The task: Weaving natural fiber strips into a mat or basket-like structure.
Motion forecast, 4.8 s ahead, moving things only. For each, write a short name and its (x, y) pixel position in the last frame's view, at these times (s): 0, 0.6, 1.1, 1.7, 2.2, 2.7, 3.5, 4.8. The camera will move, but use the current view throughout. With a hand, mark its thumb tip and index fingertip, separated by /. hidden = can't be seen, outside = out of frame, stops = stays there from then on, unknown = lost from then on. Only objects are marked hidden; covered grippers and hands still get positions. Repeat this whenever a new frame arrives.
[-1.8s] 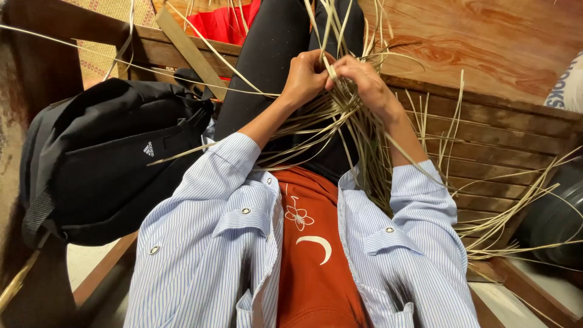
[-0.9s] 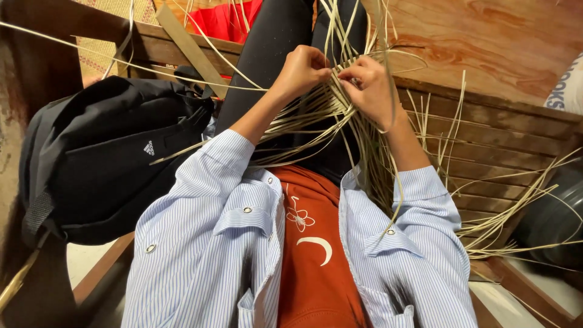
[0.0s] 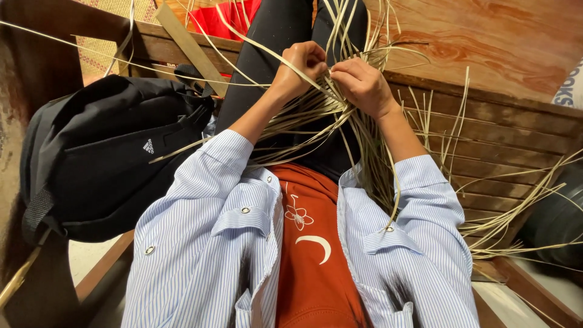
partly woven fiber mat: (334, 93) (337, 90) (338, 93) (344, 90) (347, 82) (354, 85) (336, 88) (354, 81)
left hand: (324, 66)/(325, 63) (325, 69)/(330, 65) (322, 70)/(334, 70) (338, 71)/(338, 67) (328, 70)/(337, 68) (344, 71)/(345, 65) (328, 74)/(331, 70) (328, 76)/(329, 72)
right hand: (331, 77)/(332, 73) (336, 61)/(335, 60) (334, 75)/(333, 76) (355, 54)/(336, 66) (328, 96)/(326, 98) (507, 183)/(391, 130) (338, 86)/(336, 80) outside

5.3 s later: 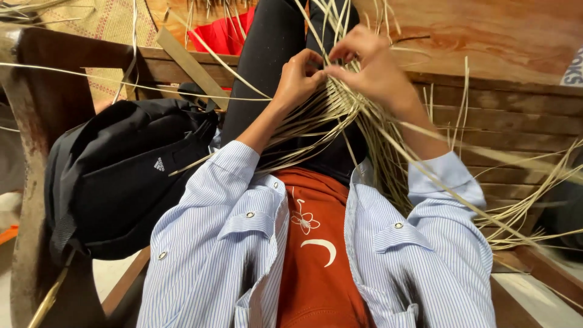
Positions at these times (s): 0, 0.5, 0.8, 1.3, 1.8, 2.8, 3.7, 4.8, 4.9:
partly woven fiber mat: (342, 89) (343, 92) (341, 90) (345, 93) (343, 92) (347, 87) (344, 88) (327, 92) (329, 86)
left hand: (323, 77)/(321, 68) (327, 78)/(322, 73) (326, 76)/(322, 73) (327, 75)/(325, 74) (330, 97)/(327, 74) (342, 86)/(329, 63) (214, 131)/(213, 131) (313, 105)/(316, 93) (301, 94)/(305, 84)
right hand: (328, 69)/(336, 57) (332, 109)/(348, 76) (337, 101)/(345, 82) (331, 138)/(338, 89) (345, 121)/(343, 87) (351, 119)/(344, 87) (341, 117)/(326, 88) (317, 122)/(309, 98) (322, 124)/(311, 95)

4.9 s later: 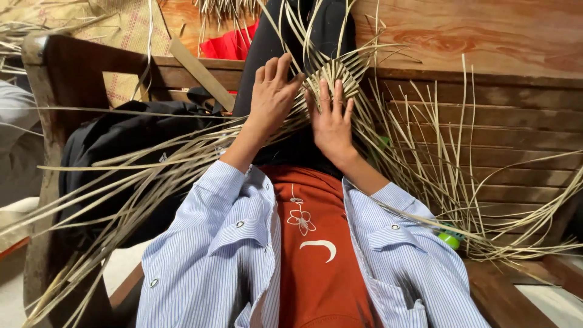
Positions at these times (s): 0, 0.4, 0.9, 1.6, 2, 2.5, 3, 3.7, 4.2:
partly woven fiber mat: (324, 78) (327, 75) (334, 74) (337, 74) (337, 71) (336, 72) (339, 77) (340, 71) (338, 71)
left hand: (296, 85)/(300, 75) (296, 80)/(314, 59) (308, 74)/(323, 54) (321, 74)/(330, 50) (339, 95)/(344, 66) (325, 84)/(340, 59) (349, 103)/(345, 65) stops
right hand: (321, 119)/(307, 88) (318, 115)/(307, 83) (320, 117)/(318, 98) (320, 120)/(323, 128) (318, 120)/(321, 98) (368, 82)/(361, 77) (372, 63)/(362, 77) (362, 53)/(364, 50) (360, 44)/(367, 39)

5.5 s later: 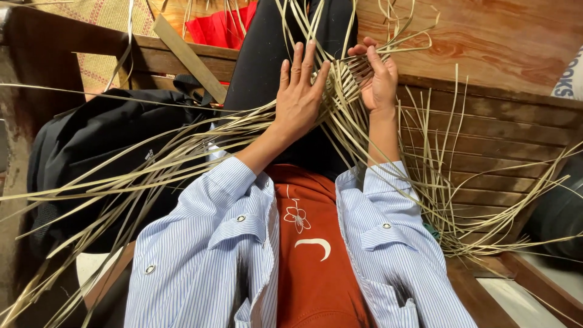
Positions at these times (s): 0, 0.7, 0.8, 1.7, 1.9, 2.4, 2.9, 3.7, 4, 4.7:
partly woven fiber mat: (337, 82) (336, 84) (333, 89) (345, 92) stops
single long fiber strip: hidden hidden hidden hidden hidden hidden (424, 187) (370, 132) (361, 115) (398, 83)
left hand: (306, 91)/(327, 62) (359, 110)/(356, 71) (360, 113)/(359, 73) (371, 182)/(379, 157) (375, 196)/(388, 175) (386, 191)/(395, 186) (422, 196)/(420, 195) (27, 37)/(60, 49) (23, 51)/outside (269, 62)/(268, 50)
right hand: (370, 48)/(365, 41) (406, 55)/(407, 55) (480, 81)/(478, 75) (515, 220)/(521, 218) (441, 149)/(443, 150) (433, 175)/(428, 171) (432, 197)/(432, 197) (551, 201)/(550, 197) unknown

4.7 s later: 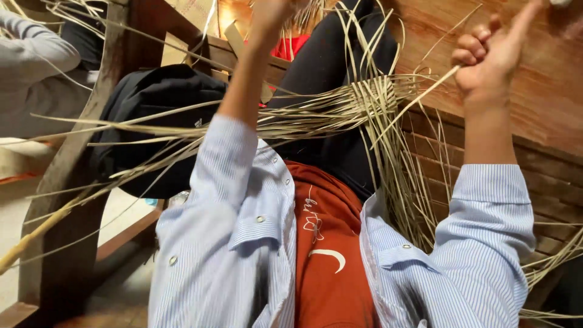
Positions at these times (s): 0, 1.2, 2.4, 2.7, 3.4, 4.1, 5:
flat bamboo scraper stick: (239, 47) (405, 3) (427, 18) (418, 27) (414, 34) stops
single long fiber strip: (428, 89) (405, 29) (417, 72) (426, 38) (415, 51) (408, 54) (407, 53)
left hand: (320, 55)/(321, 45) (405, 27)/(405, 10) (416, 32)/(421, 52) (409, 50)/(411, 28) (404, 53)/(412, 36) (405, 51)/(406, 39) (405, 55)/(405, 26)
right hand: (540, 6)/(491, 23) (400, 31)/(397, 36) (435, 68)/(432, 69) (431, 52)/(422, 39) (420, 55)/(417, 52) (410, 59)/(405, 58) (404, 57)/(399, 56)

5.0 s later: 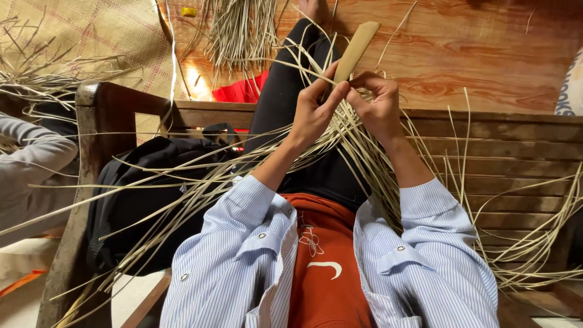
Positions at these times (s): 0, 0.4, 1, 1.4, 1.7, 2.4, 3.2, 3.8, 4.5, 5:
flat bamboo scraper stick: (347, 66) (342, 63) (335, 62) (337, 64) (331, 61) (282, 78) (263, 52) (331, 67) (312, 63) (338, 68)
single long fiber strip: (348, 84) (348, 85) (336, 78) (348, 80) (356, 81) (351, 83) (309, 82) (329, 89) (343, 74) (329, 90)
left hand: (346, 87)/(340, 61) (340, 85)/(339, 68) (339, 75)/(337, 59) (335, 76)/(344, 69) (325, 77)/(338, 68) (274, 72)/(298, 69) (262, 72)/(262, 48) (329, 86)/(326, 61) (315, 88)/(312, 68) (337, 94)/(330, 65)
right hand: (347, 88)/(343, 88) (359, 84)/(353, 87) (340, 83)/(337, 82) (358, 85)/(354, 86) (388, 84)/(387, 86) (422, 90)/(421, 89) (349, 98)/(345, 94) (327, 95)/(328, 94) (367, 80)/(365, 81) (336, 96)/(335, 97)

